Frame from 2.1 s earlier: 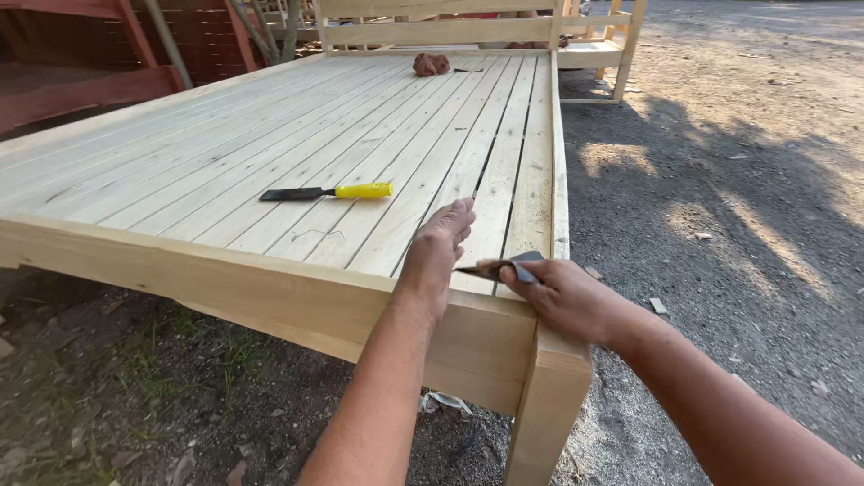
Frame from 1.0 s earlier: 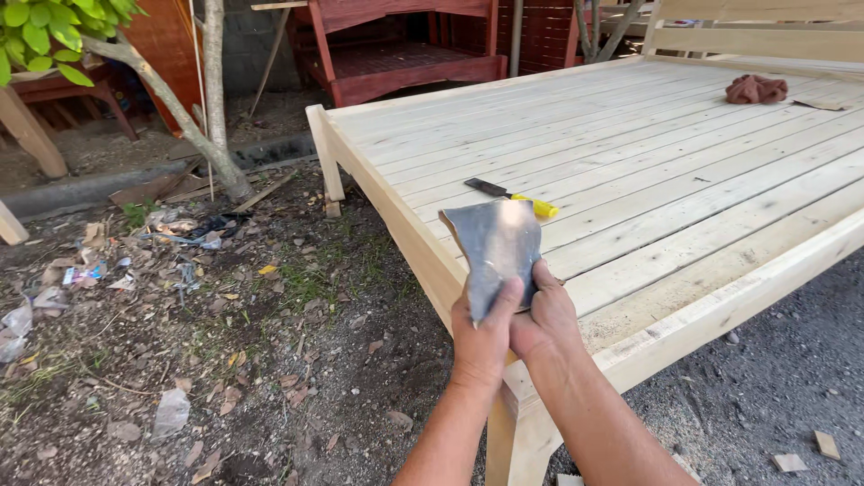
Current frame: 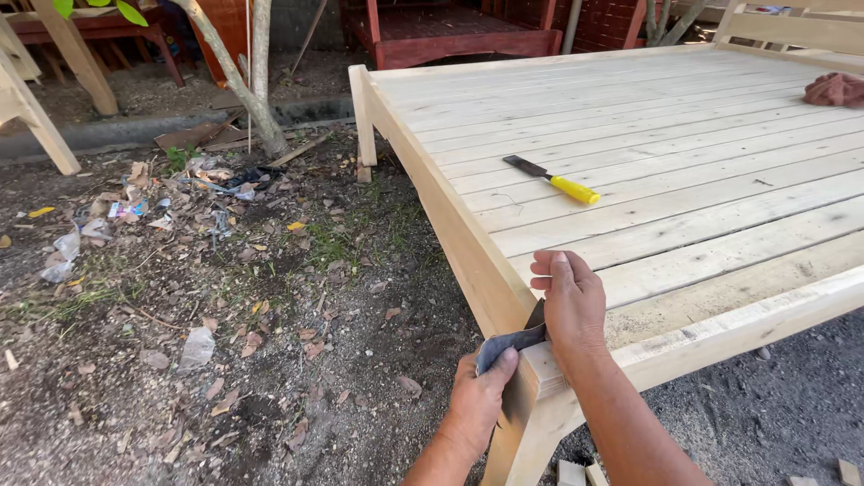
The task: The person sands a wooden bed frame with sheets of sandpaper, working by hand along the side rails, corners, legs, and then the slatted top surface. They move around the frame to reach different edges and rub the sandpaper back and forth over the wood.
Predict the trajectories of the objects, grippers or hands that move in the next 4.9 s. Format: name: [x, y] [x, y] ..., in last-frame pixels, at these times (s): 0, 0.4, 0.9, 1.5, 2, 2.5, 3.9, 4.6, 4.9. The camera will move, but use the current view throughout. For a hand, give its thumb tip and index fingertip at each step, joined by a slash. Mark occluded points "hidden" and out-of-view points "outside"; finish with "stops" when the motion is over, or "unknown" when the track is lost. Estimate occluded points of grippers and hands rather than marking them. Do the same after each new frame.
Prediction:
dark gray sandpaper sheet: [513, 340] [525, 340] [550, 335] [523, 352] [497, 385] [487, 401] [514, 383] [500, 428] [500, 439]
left hand: [516, 347]/[528, 347] [532, 345]/[537, 346] [530, 362]/[539, 347] [514, 359]/[520, 349] [510, 379]/[514, 378] [511, 386]/[513, 379] [507, 395]/[525, 393] [510, 422]/[524, 427] [512, 426]/[516, 452]
right hand: [561, 256]/[536, 259] [572, 263]/[543, 272] [603, 268]/[552, 297] [574, 266]/[542, 293] [552, 262]/[521, 288] [539, 261]/[516, 288] [553, 270]/[539, 288] [535, 283]/[541, 287] [535, 283]/[537, 288]

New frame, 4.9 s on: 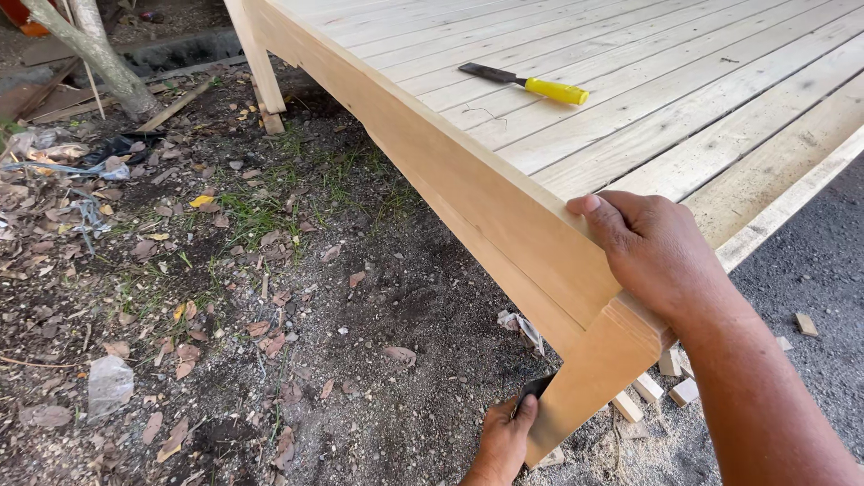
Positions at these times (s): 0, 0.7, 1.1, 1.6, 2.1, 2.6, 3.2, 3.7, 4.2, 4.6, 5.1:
dark gray sandpaper sheet: [535, 389] [544, 381] [549, 381] [550, 385] [556, 381] [535, 390] [512, 322] [478, 309] [529, 257] [485, 258] [500, 288]
left hand: [548, 372]/[552, 396] [556, 369]/[566, 383] [553, 375]/[562, 396] [569, 360]/[581, 366] [570, 369]/[578, 380] [546, 375]/[554, 401] [521, 325]/[536, 323] [496, 334]/[493, 319] [556, 279]/[520, 270] [504, 280]/[476, 279] [515, 299]/[484, 287]
right hand: [587, 200]/[575, 208] [504, 335]/[471, 295] [510, 326]/[491, 301] [528, 309]/[497, 303] [526, 317]/[498, 311] [508, 318]/[482, 316] [728, 152]/[573, 148] [531, 228]/[492, 209] [516, 218]/[482, 201] stops

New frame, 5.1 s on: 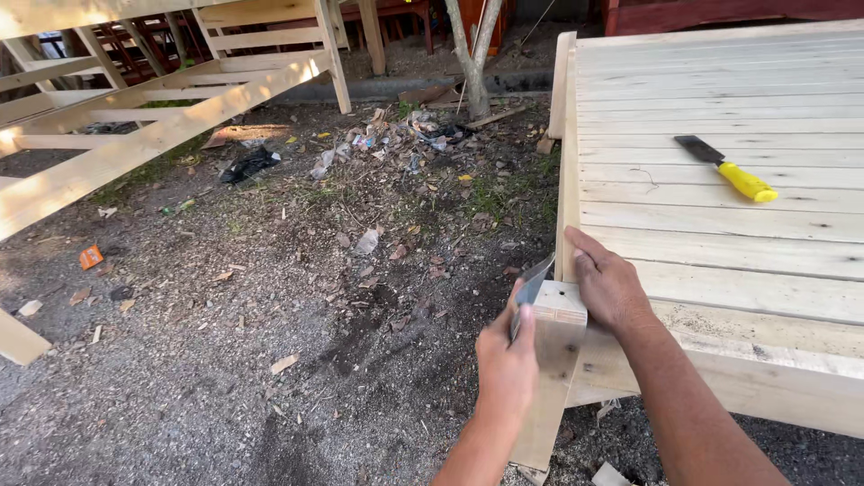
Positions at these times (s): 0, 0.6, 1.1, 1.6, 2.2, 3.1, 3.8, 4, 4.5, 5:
dark gray sandpaper sheet: [529, 290] [509, 349] [511, 382] [513, 391] [513, 420] [498, 418] [593, 327] [767, 353] [703, 330] [663, 330]
left hand: [527, 298]/[526, 287] [514, 342]/[534, 358] [517, 361]/[538, 375] [520, 370]/[542, 382] [520, 399]/[544, 418] [501, 407]/[525, 411] [676, 324]/[632, 285] [815, 419]/[829, 344] [770, 378]/[758, 325] [735, 368]/[718, 317]
right hand: [579, 252]/[570, 229] [603, 251]/[602, 247] [614, 254]/[609, 255] [616, 256]/[612, 258] [620, 261]/[616, 266] [598, 263]/[585, 261] [793, 277]/[768, 272] [835, 271]/[802, 268] [848, 256]/[803, 261] [843, 257]/[800, 270]

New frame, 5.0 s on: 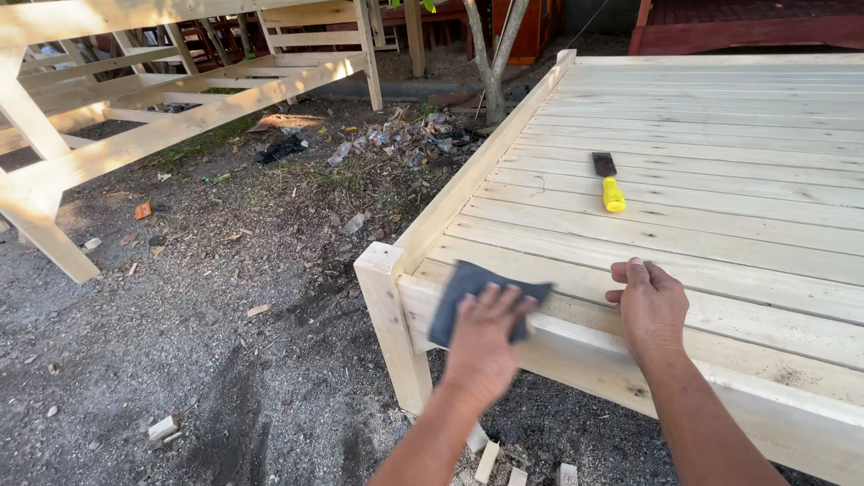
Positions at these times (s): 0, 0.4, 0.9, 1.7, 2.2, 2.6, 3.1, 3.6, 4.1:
dark gray sandpaper sheet: [481, 302] [549, 328] [518, 319] [479, 327] [485, 308] [474, 307] [476, 298] [478, 291] [466, 285]
left hand: [528, 340]/[527, 299] [580, 364]/[598, 328] [549, 348]/[559, 313] [522, 349]/[528, 307] [524, 339]/[530, 303] [518, 340]/[519, 300] [519, 331]/[518, 295] [515, 315]/[519, 294] [514, 315]/[513, 286]
right hand: [637, 263]/[617, 272] [650, 257]/[627, 265] [650, 269]/[637, 285] [618, 275]/[624, 298] [621, 274]/[625, 297] [613, 275]/[619, 303] [611, 276]/[618, 304] [607, 279]/[618, 307] [611, 275]/[622, 294]

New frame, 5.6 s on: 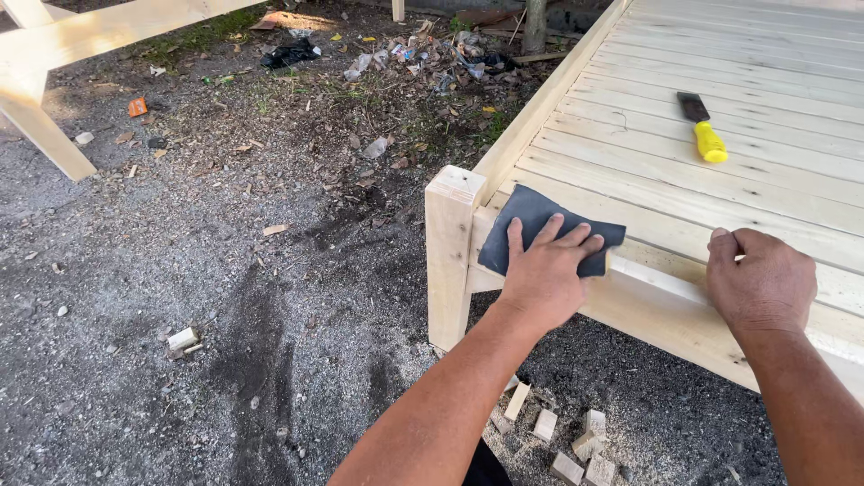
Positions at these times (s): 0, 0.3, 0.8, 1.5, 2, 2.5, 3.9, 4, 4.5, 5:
dark gray sandpaper sheet: [543, 235] [532, 228] [523, 230] [504, 217] [504, 222] [500, 222] [500, 246] [533, 256] [591, 283] [549, 262]
left hand: [583, 273]/[596, 233] [582, 262]/[584, 229] [565, 261]/[578, 228] [554, 254]/[560, 210] [544, 249]/[553, 211] [548, 244]/[552, 204] [549, 261]/[521, 227] [590, 272]/[560, 236] [646, 307]/[619, 269] [585, 262]/[528, 247]
right hand: [719, 235]/[725, 262] [717, 234]/[723, 260] [720, 236]/[727, 261] [743, 232]/[730, 250] [751, 232]/[729, 249] [760, 232]/[733, 245] [784, 246]/[755, 266] [783, 244]/[754, 264] [710, 237]/[678, 256] [604, 263]/[582, 264]

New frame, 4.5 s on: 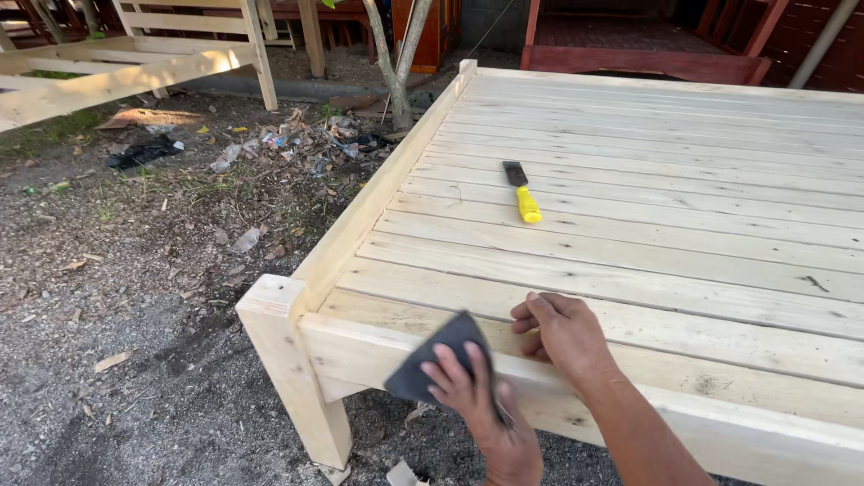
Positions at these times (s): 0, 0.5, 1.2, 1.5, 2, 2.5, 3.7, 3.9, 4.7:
dark gray sandpaper sheet: [443, 362] [388, 355] [397, 365] [420, 378] [368, 380] [319, 370] [315, 382] [322, 399] [315, 380]
left hand: [496, 376]/[466, 342] [422, 348]/[367, 341] [423, 355]/[380, 348] [440, 367]/[397, 363] [365, 362]/[365, 355] [344, 366]/[342, 354] [331, 379]/[318, 387] [334, 389]/[314, 393] [317, 360]/[307, 353]
right hand: [535, 295]/[518, 316] [451, 339]/[434, 342] [418, 285]/[407, 298] [399, 291]/[391, 305] [399, 297]/[393, 309] [367, 340]/[347, 308] [357, 337]/[345, 313] stops

